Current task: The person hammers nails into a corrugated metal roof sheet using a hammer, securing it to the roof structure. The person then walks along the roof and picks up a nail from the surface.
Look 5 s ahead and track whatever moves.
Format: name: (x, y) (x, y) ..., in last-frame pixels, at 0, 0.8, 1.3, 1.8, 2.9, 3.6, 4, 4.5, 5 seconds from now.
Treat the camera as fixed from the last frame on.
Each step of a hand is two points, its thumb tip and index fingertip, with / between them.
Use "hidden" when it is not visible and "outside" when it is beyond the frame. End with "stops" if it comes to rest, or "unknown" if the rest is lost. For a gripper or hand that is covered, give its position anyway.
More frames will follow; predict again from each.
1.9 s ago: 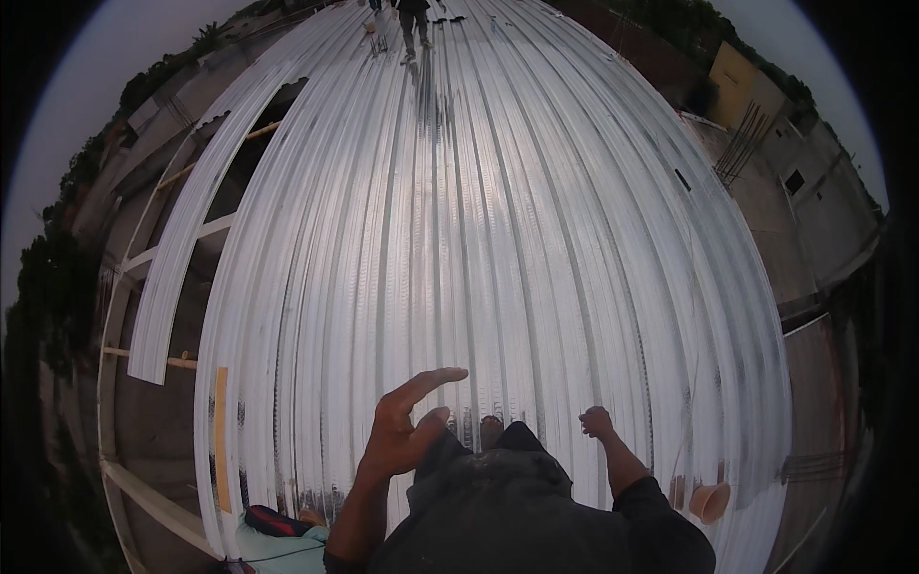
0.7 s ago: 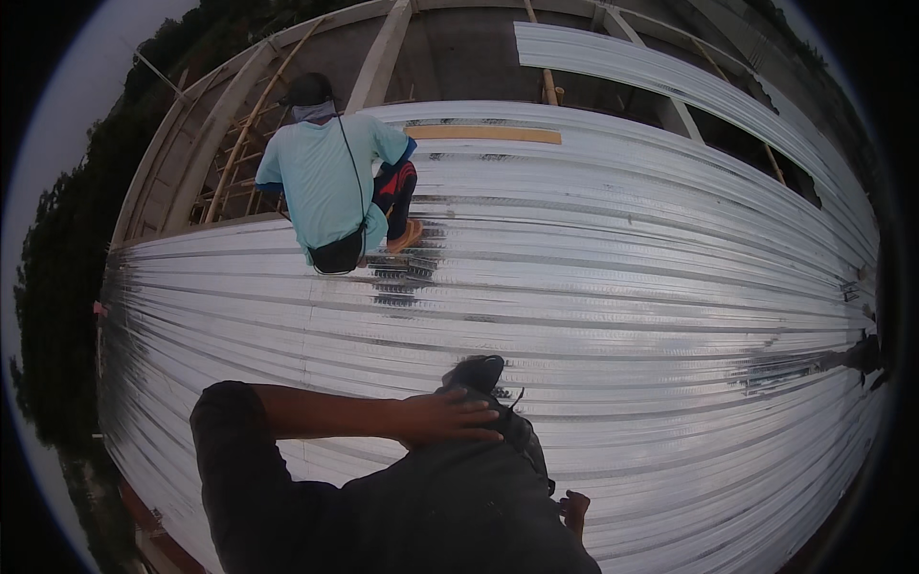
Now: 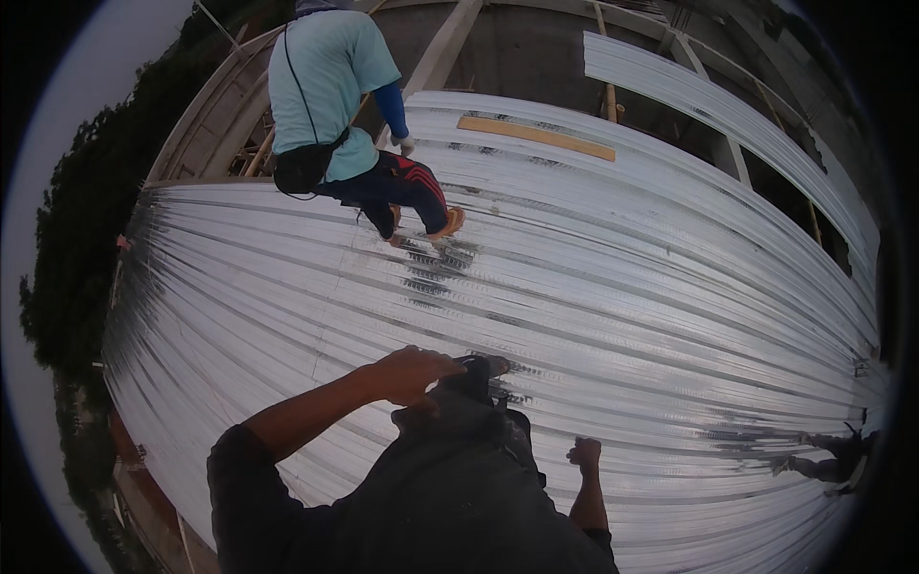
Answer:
left hand: (437, 400)/(465, 360) (358, 395)/(354, 390) (314, 367)/(316, 366) (305, 409)/(309, 410) (287, 334)/(287, 335) (261, 228)/(266, 232) (291, 192)/(295, 194) (338, 174)/(337, 173) (338, 180)/(338, 176)
right hand: (582, 448)/(585, 451) (615, 449)/(614, 453) (457, 317)/(465, 322) (444, 321)/(447, 321) (366, 320)/(370, 321) (328, 209)/(330, 215) (363, 215)/(370, 217) (388, 213)/(398, 207) (395, 210)/(404, 207)

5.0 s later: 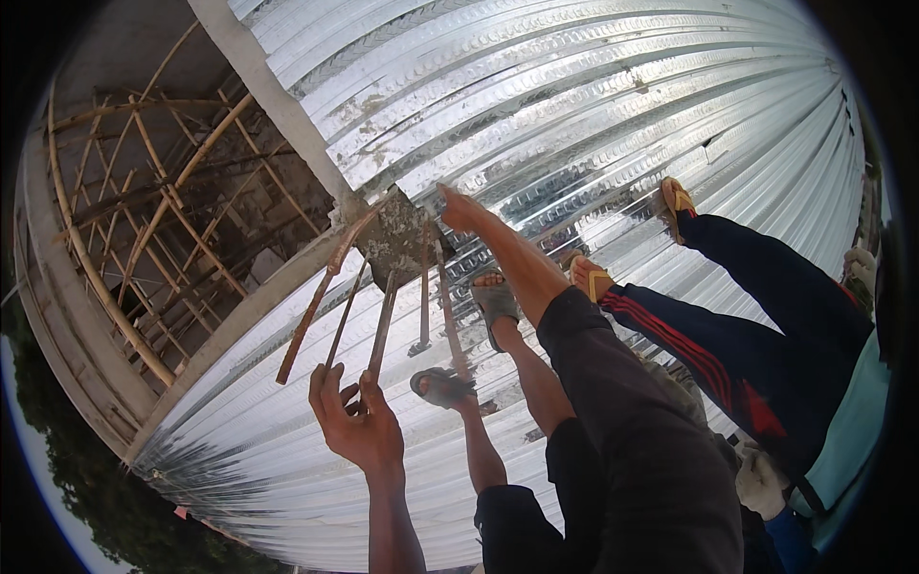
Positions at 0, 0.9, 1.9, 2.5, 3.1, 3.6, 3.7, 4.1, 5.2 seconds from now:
left hand: (364, 379)/(338, 368) (373, 390)/(344, 371) (372, 386)/(340, 369) (372, 384)/(338, 367) (373, 388)/(337, 368) (375, 385)/(340, 365) (376, 380)/(342, 365) (372, 378)/(339, 362) (421, 509)/(413, 492)
right hand: (442, 214)/(436, 187) (427, 203)/(420, 174) (435, 192)/(425, 178) (446, 206)/(434, 193) (428, 204)/(421, 179) (429, 211)/(427, 194) (430, 212)/(429, 197) (499, 313)/(501, 308) (588, 523)/(581, 520)

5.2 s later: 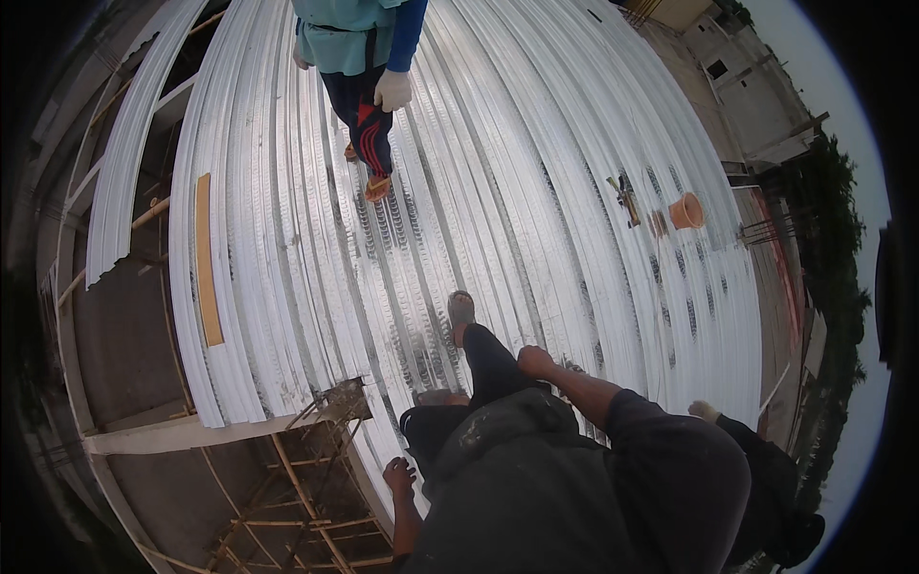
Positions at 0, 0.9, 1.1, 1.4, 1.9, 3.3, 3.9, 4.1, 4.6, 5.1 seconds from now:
left hand: (402, 459)/(402, 457) (445, 204)/(450, 216) (443, 168)/(446, 181) (456, 52)/(454, 58) (407, 74)/(403, 78) outside outside outside outside outside
right hand: (520, 363)/(525, 365) (562, 238)/(563, 245) (553, 234)/(555, 243) (544, 137)/(547, 144) (546, 110)/(548, 112) outside outside outside outside outside

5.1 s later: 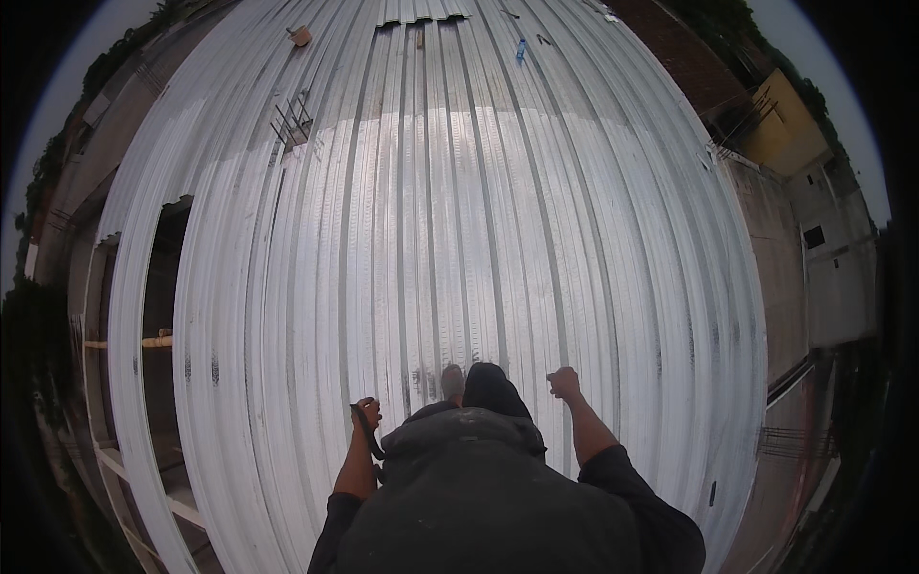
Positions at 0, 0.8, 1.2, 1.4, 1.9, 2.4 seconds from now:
left hand: (375, 402)/(376, 399) (386, 215)/(384, 219) (405, 121)/(404, 127) (420, 86)/(419, 91) (463, 61)/(459, 64) (471, 39)/(469, 43)
right hand: (553, 387)/(553, 380) (525, 138)/(528, 143) (537, 138)/(544, 141) (546, 140)/(550, 142) (558, 69)/(561, 71) (573, 78)/(574, 76)

